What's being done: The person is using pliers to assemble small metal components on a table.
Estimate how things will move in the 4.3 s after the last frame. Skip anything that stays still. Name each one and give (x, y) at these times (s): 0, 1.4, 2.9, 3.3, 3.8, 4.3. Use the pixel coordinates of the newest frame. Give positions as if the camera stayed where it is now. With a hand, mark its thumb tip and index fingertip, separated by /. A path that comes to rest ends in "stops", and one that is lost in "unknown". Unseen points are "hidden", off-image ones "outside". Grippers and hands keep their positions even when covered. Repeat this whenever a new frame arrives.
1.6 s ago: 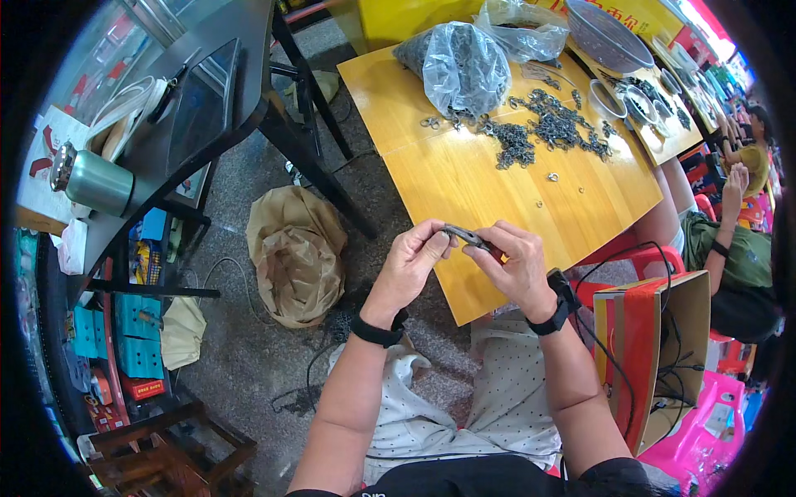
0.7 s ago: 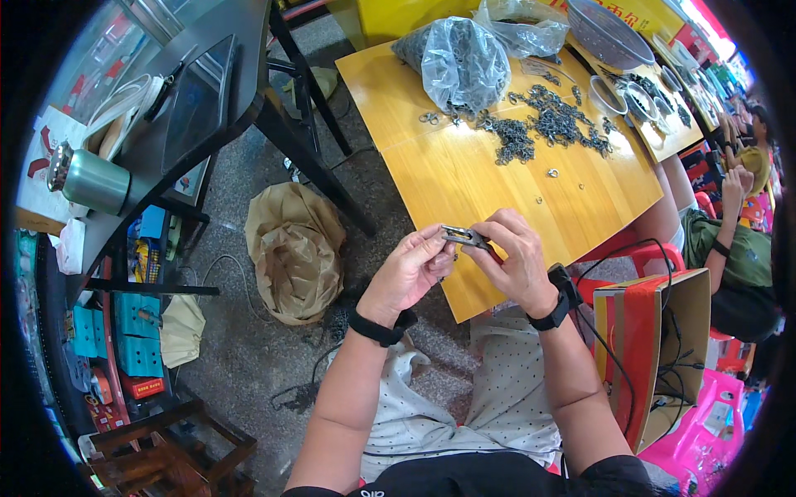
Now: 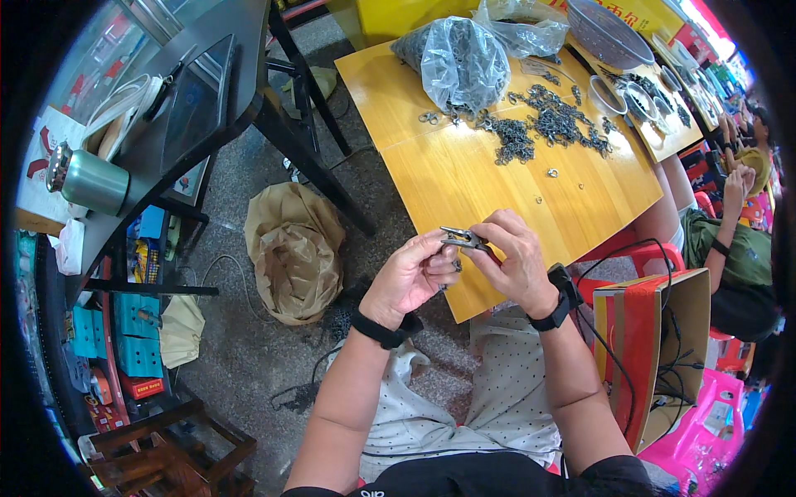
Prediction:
red-handled pliers: (476, 241) (485, 235) (503, 211) stops
short metal chain with clasps: (451, 257) (464, 250) (420, 268) (465, 238) (471, 235) (473, 231)
left hand: (437, 236)/(446, 243) (463, 243)/(469, 255) (405, 231)/(427, 214) (457, 249)/(458, 240) (445, 227)/(450, 230) (448, 218)/(454, 225)
right hand: (472, 252)/(476, 235) (473, 243)/(476, 228) (414, 283)/(408, 281) (478, 230)/(468, 224) (500, 230)/(489, 230) (509, 228)/(488, 232)

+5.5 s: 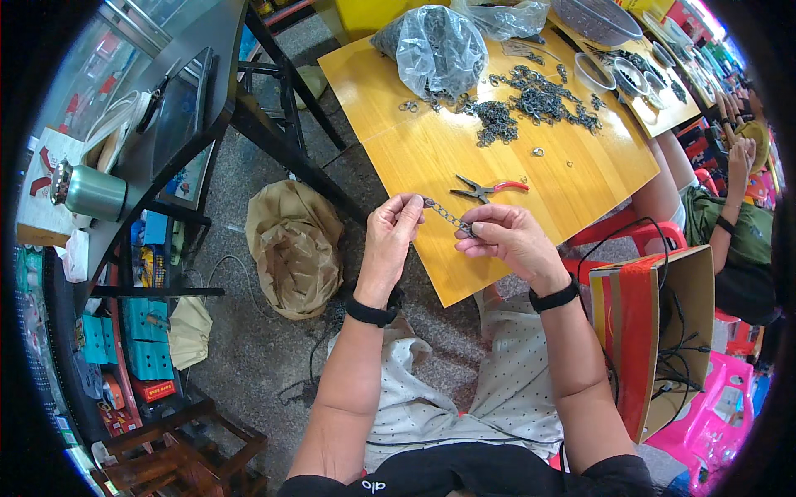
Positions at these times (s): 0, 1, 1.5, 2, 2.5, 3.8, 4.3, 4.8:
left hand: (417, 197)/(428, 202) (419, 201)/(428, 203) (424, 203)/(433, 206) (423, 202)/(434, 207) (426, 205)/(437, 210) (435, 210)/(446, 220) (435, 216)/(439, 219) (436, 219)/(437, 225)
right hand: (476, 224)/(463, 219) (473, 226)/(459, 220) (459, 231)/(451, 229) (459, 232)/(452, 232) (455, 229)/(445, 231) (469, 214)/(462, 219) (472, 214)/(464, 217) (455, 224)/(453, 226)

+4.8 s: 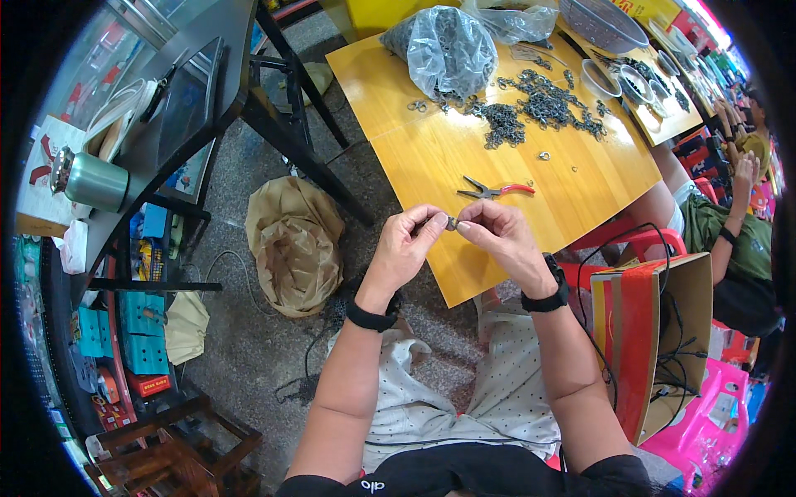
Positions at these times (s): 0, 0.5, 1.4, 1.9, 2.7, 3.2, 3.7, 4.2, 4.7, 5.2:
red-handled pliers: (489, 193) (489, 193) (489, 193) (491, 195) (481, 211) (473, 217) stops
short metal chain with clasps: (451, 224) (457, 226) (450, 218) (447, 213) (442, 214) (437, 213) stops
left hand: (442, 219)/(443, 225) (451, 224)/(453, 234) (442, 215)/(439, 217) (438, 209)/(435, 212) (432, 207)/(431, 208) (426, 203)/(427, 203) (423, 206)/(422, 206) stops
right hand: (461, 225)/(459, 227) (465, 220)/(461, 223) (458, 226)/(463, 219) (496, 211)/(498, 188) (475, 226)/(480, 207) (464, 228)/(471, 210) (465, 227)/(470, 208) (463, 229)/(469, 212) (472, 225)/(474, 204) (467, 228)/(470, 205)

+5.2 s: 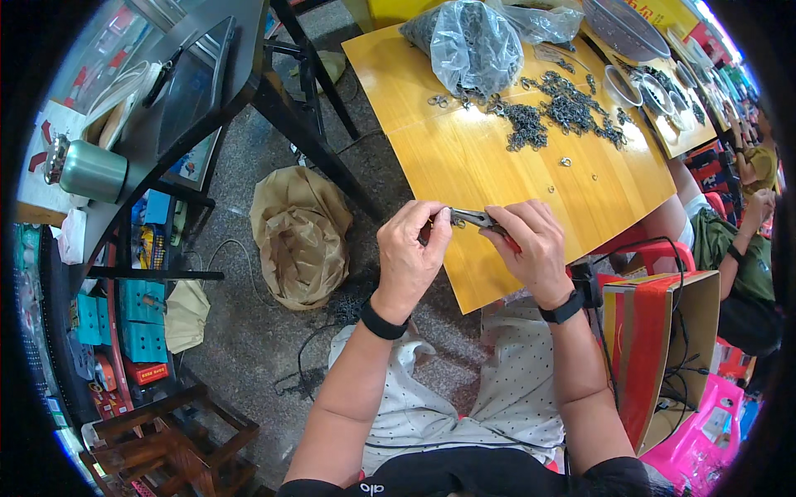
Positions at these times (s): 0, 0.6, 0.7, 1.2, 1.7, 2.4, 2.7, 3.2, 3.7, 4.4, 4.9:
red-handled pliers: (488, 221) (490, 223) (489, 223) (491, 227) (494, 230) (493, 229) (490, 227) (500, 220) (506, 212) (517, 207) (510, 206)
short metal chain with clasps: (456, 221) (456, 220) (456, 221) (455, 226) (457, 230) (457, 229) (460, 217) (481, 236) (481, 232) (483, 223) (478, 221)
left hand: (445, 210)/(442, 211) (445, 209)/(440, 213) (446, 209)/(441, 214) (447, 215)/(443, 220) (450, 220)/(447, 222) (451, 221)/(448, 223) (456, 215)/(455, 211) (474, 238)/(472, 234) (473, 231)/(476, 226) (481, 230)/(479, 224) (471, 224)/(470, 221)
right hand: (487, 233)/(492, 210) (487, 234)/(491, 214) (486, 235)/(491, 215) (487, 240)/(492, 221) (495, 242)/(498, 224) (497, 236)/(501, 218) (487, 238)/(494, 226) (490, 234)/(494, 213) (495, 225)/(497, 207) stops

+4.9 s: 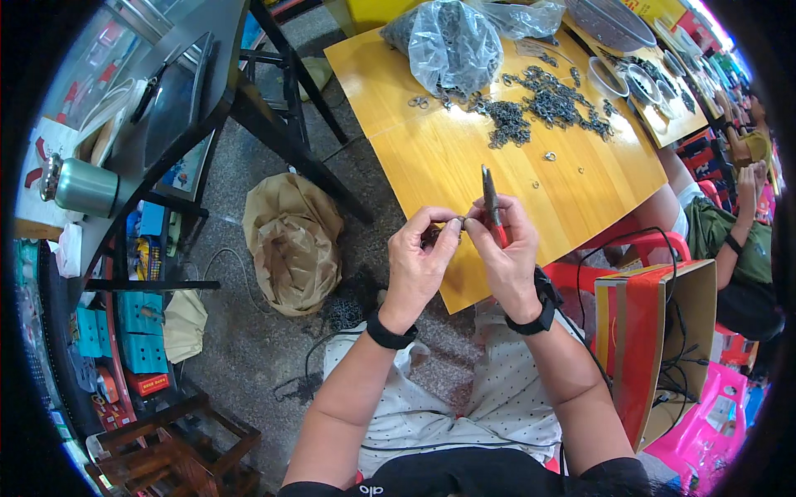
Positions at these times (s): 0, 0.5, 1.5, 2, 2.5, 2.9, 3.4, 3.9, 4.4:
red-handled pliers: (491, 204) (476, 228) (471, 234) (473, 235) (469, 243) (473, 242) stops
short metal chain with clasps: (460, 221) (431, 216) (433, 233) (438, 237) (433, 243) (435, 240) (435, 236) (442, 234) hidden
left hand: (454, 224)/(453, 221) (427, 216)/(422, 215) (425, 228)/(432, 235) (434, 229)/(438, 226) (433, 232)/(436, 221) (437, 233)/(439, 222) (433, 224)/(433, 217) (439, 229)/(442, 225) (440, 230)/(444, 224)
right hand: (469, 222)/(478, 203) (473, 239)/(478, 223) (485, 242)/(480, 223) (490, 241)/(483, 224) (487, 248)/(480, 234) (488, 250)/(484, 236) stops

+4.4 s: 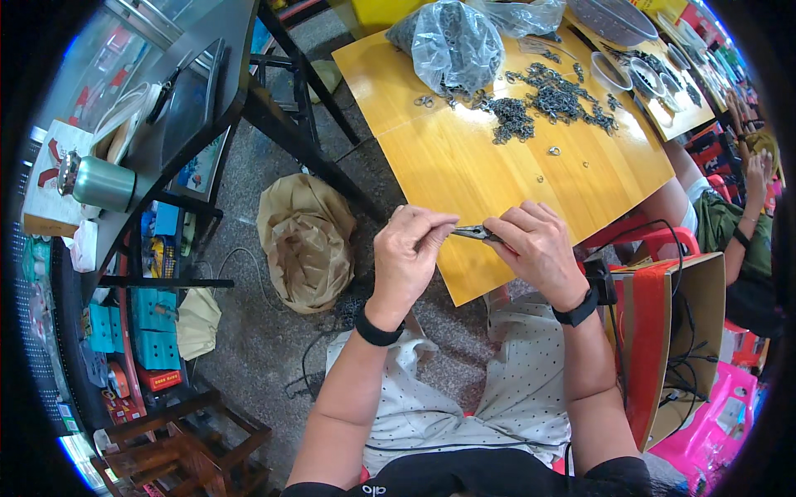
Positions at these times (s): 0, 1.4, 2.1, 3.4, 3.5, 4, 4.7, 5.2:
red-handled pliers: (484, 234) (469, 214) (469, 215) (464, 215) (466, 214) (480, 201) stops
short metal chain with clasps: hidden (450, 216) (453, 217) (448, 220) (450, 219) (435, 214) (447, 207) (466, 210)
left hand: (446, 223)/(449, 217) (449, 211)/(448, 210) (446, 211)/(451, 217) (437, 208)/(449, 225) (440, 209)/(450, 224) (426, 201)/(439, 216) (442, 208)/(450, 217) (460, 215)/(459, 217)
right hand: (494, 242)/(494, 229) (472, 231)/(474, 212) (472, 226)/(474, 217) (471, 226)/(471, 218) (472, 226)/(472, 218) (487, 208)/(488, 190) (524, 182)/(523, 175) (473, 210)/(483, 194)

